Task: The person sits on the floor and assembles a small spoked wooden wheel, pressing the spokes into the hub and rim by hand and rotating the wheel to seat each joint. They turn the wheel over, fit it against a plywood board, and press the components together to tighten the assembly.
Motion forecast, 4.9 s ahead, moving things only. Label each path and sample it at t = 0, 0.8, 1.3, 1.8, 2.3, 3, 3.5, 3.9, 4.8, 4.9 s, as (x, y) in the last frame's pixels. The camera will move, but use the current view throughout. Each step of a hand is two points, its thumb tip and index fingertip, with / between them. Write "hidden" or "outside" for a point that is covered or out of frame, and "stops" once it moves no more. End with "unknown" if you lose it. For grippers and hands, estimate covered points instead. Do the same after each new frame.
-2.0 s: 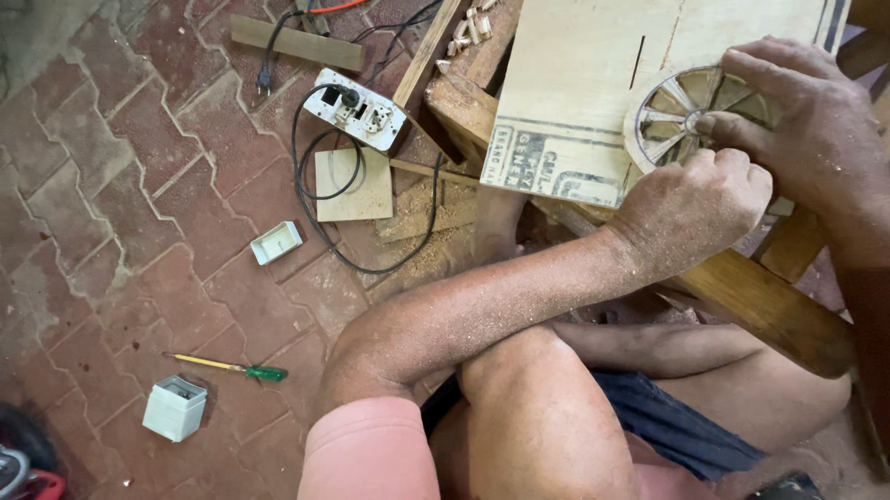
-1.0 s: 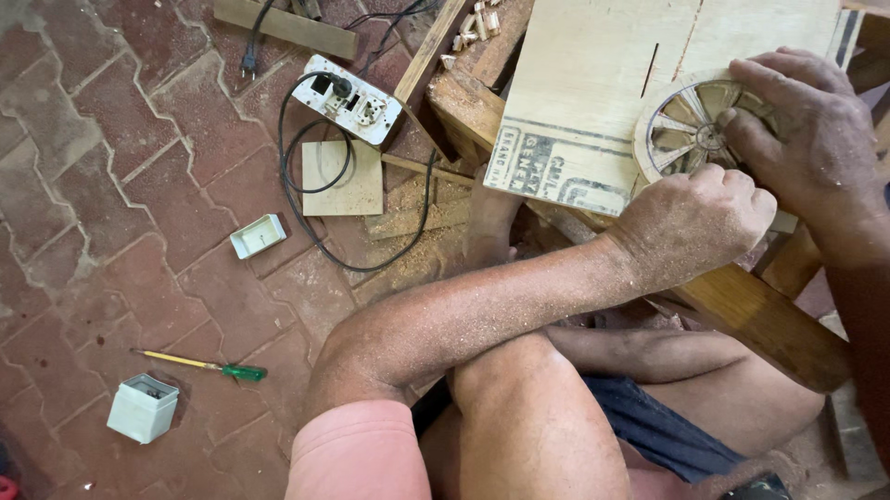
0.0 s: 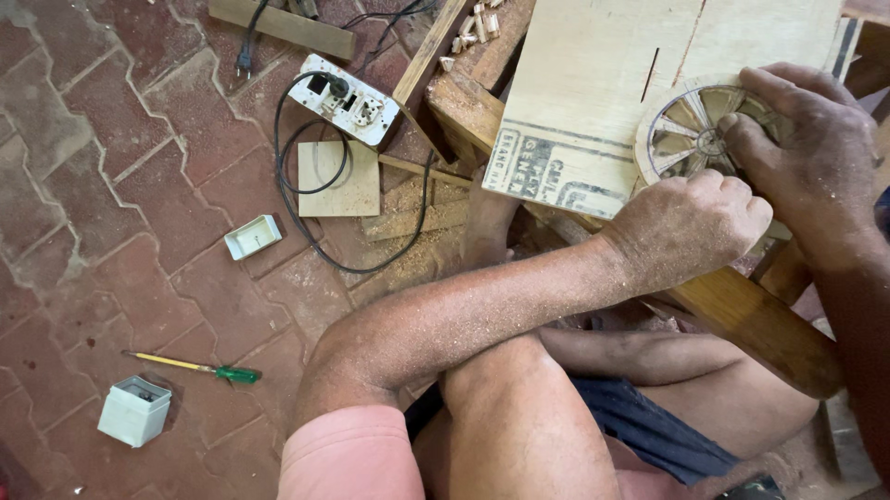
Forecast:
left hand: (734, 217)/(731, 216) (726, 219)/(724, 216) (724, 222)/(720, 221) (726, 225)/(723, 220) (718, 226)/(713, 224) (716, 233)/(712, 231) (707, 234)/(701, 234) (706, 234)/(703, 234) (706, 227)/(701, 227) (704, 227)/(701, 227)
right hand: (728, 124)/(752, 76) (740, 125)/(761, 86) (741, 122)/(759, 88) (742, 121)/(761, 90) (749, 118)/(754, 79) (781, 126)/(757, 96) (792, 143)/(758, 111) (786, 131)/(754, 107) stops

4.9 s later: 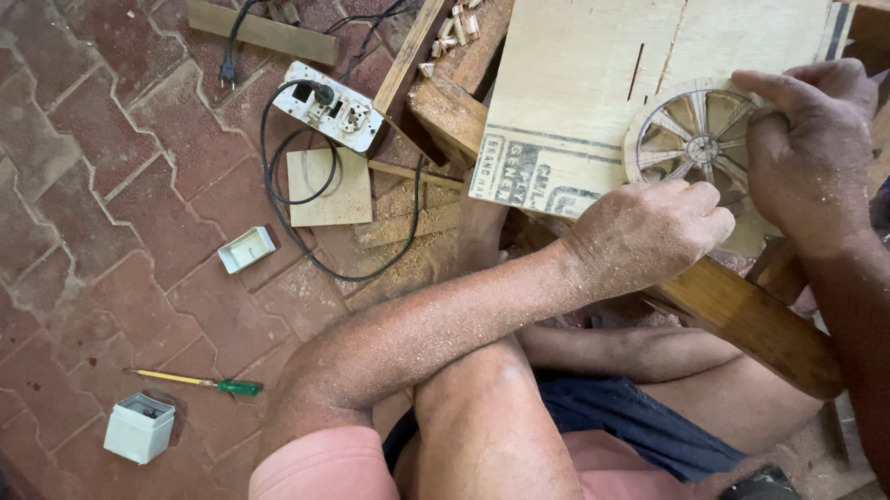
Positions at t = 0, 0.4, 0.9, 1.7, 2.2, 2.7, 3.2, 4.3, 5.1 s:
small spoked wooden wheel: (701, 149) (699, 150) (700, 150) (705, 152) (707, 151) (719, 150) (712, 153) (715, 153) (722, 154)
left hand: (700, 228)/(697, 229) (703, 231)/(701, 230) (726, 223)/(717, 226) (725, 231)/(721, 229) (720, 228)/(717, 226) (728, 230)/(726, 228) (738, 230)/(729, 229) (727, 229)/(722, 229) (729, 230)/(722, 231)
right hand: (784, 125)/(751, 104) (770, 120)/(738, 97) (760, 103)/(729, 91) (768, 106)/(736, 96) (781, 122)/(747, 103) (793, 113)/(765, 98) (774, 106)/(743, 93) (798, 121)/(764, 100) (803, 127)/(779, 107)

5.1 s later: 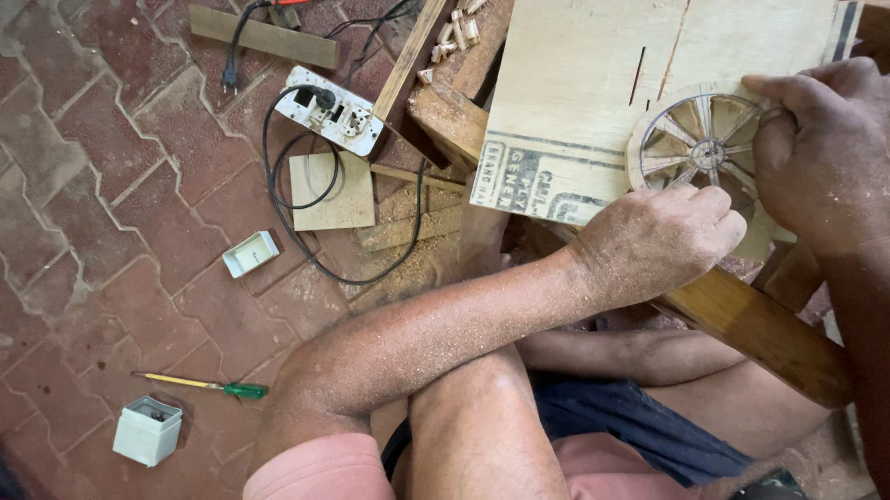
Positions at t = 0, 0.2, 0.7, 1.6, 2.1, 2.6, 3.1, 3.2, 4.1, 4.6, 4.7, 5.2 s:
small spoked wooden wheel: (706, 156) (706, 156) (707, 162) (707, 161) (704, 159) (705, 161) (688, 169) (683, 170) (688, 163) (690, 154) (699, 149) (668, 321)
left hand: (712, 232)/(705, 232) (710, 233)/(706, 232) (706, 241)/(702, 239) (699, 240)/(694, 240) (696, 238)/(691, 239) (693, 240)/(691, 239) (695, 249)/(690, 248) (697, 252)/(691, 250) (695, 242)/(691, 240) (691, 242)/(686, 240) (702, 249)/(697, 247) (546, 344)/(577, 338)
right hand: (788, 126)/(765, 106) (793, 135)/(768, 109) (799, 142)/(778, 116) (791, 138)/(780, 116) (785, 131)/(778, 116) (789, 140)/(779, 120) (760, 133)/(737, 119) (754, 131)/(724, 115) (770, 132)/(743, 116) (770, 113)/(742, 93) (778, 101)/(752, 76) (689, 392)/(685, 326)

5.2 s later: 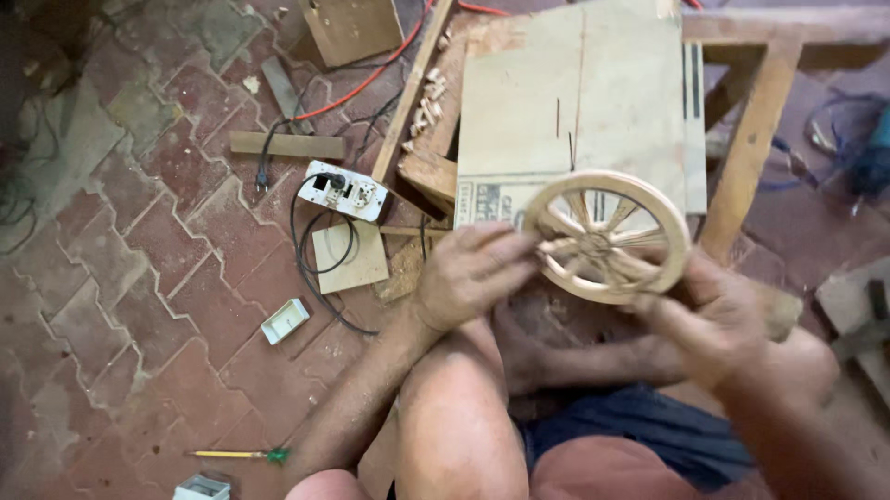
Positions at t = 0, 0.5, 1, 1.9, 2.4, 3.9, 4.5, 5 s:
small spoked wooden wheel: (601, 240) (508, 272) (489, 173) (484, 167) (496, 162) (485, 175) stops
left hand: (518, 273)/(535, 258) (471, 272)/(464, 232) (453, 154)/(460, 127) (458, 136)/(471, 107) (474, 127)/(486, 99) (485, 158)/(493, 130) (475, 216)/(490, 155) (471, 208)/(489, 155)
right hand: (638, 298)/(623, 250) (509, 323)/(521, 287) (542, 307)/(547, 280) (517, 271)/(517, 247) (515, 266)/(515, 242) (473, 256)/(470, 219) (473, 250)/(468, 209) (467, 247)/(462, 206)

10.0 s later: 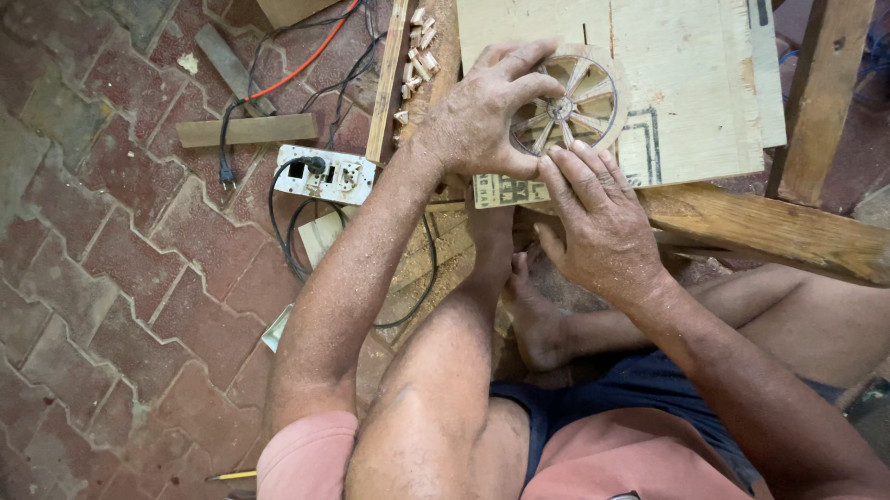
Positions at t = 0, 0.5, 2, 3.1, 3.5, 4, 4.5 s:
right hand: (544, 227)/(546, 157) (543, 228)/(547, 158) (542, 226)/(549, 153) (542, 225)/(551, 150) (542, 223)/(553, 146) (543, 216)/(552, 140) (538, 216)/(544, 152)

